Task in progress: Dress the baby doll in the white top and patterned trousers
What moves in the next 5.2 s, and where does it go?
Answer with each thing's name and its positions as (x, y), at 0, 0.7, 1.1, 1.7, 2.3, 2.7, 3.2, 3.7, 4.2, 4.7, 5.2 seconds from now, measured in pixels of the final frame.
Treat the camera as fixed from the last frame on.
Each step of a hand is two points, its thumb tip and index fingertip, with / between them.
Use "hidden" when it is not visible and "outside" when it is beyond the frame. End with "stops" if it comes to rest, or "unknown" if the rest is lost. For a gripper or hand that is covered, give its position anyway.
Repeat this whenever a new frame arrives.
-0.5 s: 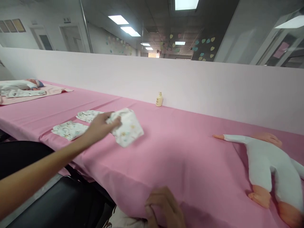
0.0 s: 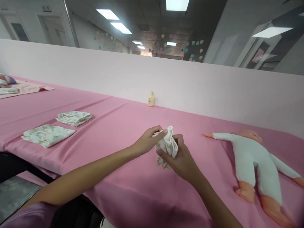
white printed baby top: (167, 147) (161, 143) (162, 142) (161, 169) (160, 167) (160, 174) (160, 175) (188, 152) (162, 148) (160, 139) (160, 139)
left hand: (169, 130)/(163, 138) (154, 134)/(152, 132) (154, 129)/(152, 129) (153, 181)/(152, 178) (150, 175)/(155, 164) (177, 183)/(189, 185) (174, 186)/(187, 185) (200, 140)/(191, 127) (164, 113)/(172, 97) (153, 112)/(153, 107) (157, 127)/(159, 123)
right hand: (159, 148)/(169, 144) (173, 137)/(173, 136) (176, 135)/(175, 135) (180, 187)/(176, 180) (164, 209)/(161, 179) outside/(154, 217) (140, 188)/(126, 188) (184, 169)/(189, 158) (182, 151)/(169, 132) (168, 122)/(167, 122) (164, 128)/(168, 128)

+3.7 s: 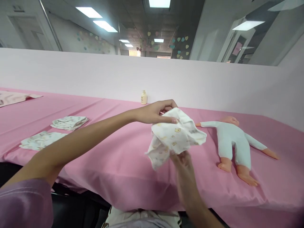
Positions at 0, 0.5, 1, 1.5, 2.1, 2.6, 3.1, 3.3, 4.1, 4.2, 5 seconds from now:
white printed baby top: (173, 136) (151, 134) (154, 132) (155, 133) (154, 131) (151, 132) (151, 130) (153, 130) stops
left hand: (178, 124)/(173, 116) (148, 106)/(154, 94) (145, 109)/(144, 105) (151, 123)/(153, 119) (153, 125)/(152, 117) (127, 115)/(126, 116) (123, 118)/(121, 118) (123, 119)/(120, 118) (127, 117)/(124, 119) (127, 116)/(123, 118) (136, 121)/(136, 116)
right hand: (172, 150)/(178, 143) (167, 134)/(158, 123) (159, 116)/(159, 116) (158, 122)/(161, 122) (152, 116)/(155, 116) (144, 122)/(145, 120) (153, 116)/(152, 112) (173, 117)/(175, 111) (178, 122)/(182, 125) (178, 121)/(184, 124) (173, 125)/(174, 121)

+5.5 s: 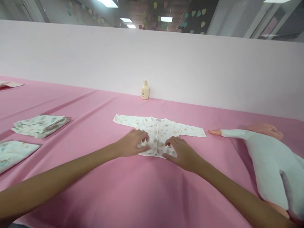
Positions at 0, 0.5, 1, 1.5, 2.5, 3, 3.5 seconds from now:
left hand: (148, 145)/(145, 140) (152, 150)/(149, 149) (130, 130)/(124, 134) (123, 138)/(122, 134) (147, 118)/(142, 116) (143, 110)/(139, 113) (123, 111)/(119, 110)
right hand: (165, 151)/(167, 146) (159, 152)/(162, 154) (187, 140)/(190, 145) (196, 152)/(202, 154) (169, 122)/(175, 122) (177, 119)/(183, 122) (195, 121)/(197, 121)

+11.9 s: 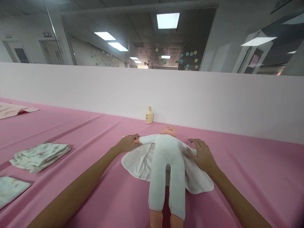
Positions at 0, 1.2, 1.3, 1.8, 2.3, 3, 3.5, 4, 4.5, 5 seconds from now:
white printed baby top: (144, 161) (144, 164) (144, 164) (141, 160) (142, 162) (142, 161) (144, 161) (136, 160) (165, 173) (166, 171)
baby doll: (168, 155) (167, 157) (167, 157) (169, 155) (172, 156) (174, 156) (176, 153) (170, 152) (156, 150) (153, 152)
left hand: (141, 143)/(140, 141) (150, 145)/(147, 146) (148, 144)/(146, 145) (145, 139)/(143, 143) (143, 141)/(141, 142) (144, 139)/(141, 141) (145, 138)/(141, 140) (146, 138)/(142, 139) (147, 136)/(143, 137) (146, 133)/(143, 138)
right hand: (187, 147)/(187, 141) (153, 135)/(153, 131) (152, 136)/(152, 131) (145, 133)/(144, 133) (142, 144)/(151, 143) (149, 141)/(151, 138) (192, 154)/(191, 143) (184, 146)/(183, 143) (171, 144)/(170, 141) (167, 147)/(168, 141)

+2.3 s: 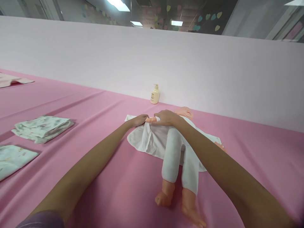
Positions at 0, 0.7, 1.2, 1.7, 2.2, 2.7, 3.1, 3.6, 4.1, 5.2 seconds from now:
white printed baby top: (152, 141) (152, 140) (154, 140) (146, 138) (180, 154) (180, 151) (189, 154) (190, 154) (184, 153) (193, 153)
baby doll: (181, 137) (182, 137) (183, 134) (178, 133) (164, 130) (160, 132) (162, 134) (159, 134) (159, 134) (156, 134)
left hand: (150, 121)/(147, 122) (151, 119)/(148, 121) (152, 118)/(148, 120) (153, 118)/(149, 119) (154, 115)/(150, 117) (154, 112)/(150, 118) (163, 117)/(160, 115) unknown
right hand: (150, 123)/(158, 123) (157, 120)/(158, 118) (201, 136)/(201, 125) (195, 128)/(193, 126) (181, 125)/(180, 122) (176, 128)/(177, 123) (188, 139)/(191, 133) (192, 140)/(197, 131) (183, 135)/(191, 138) (193, 133)/(197, 138)

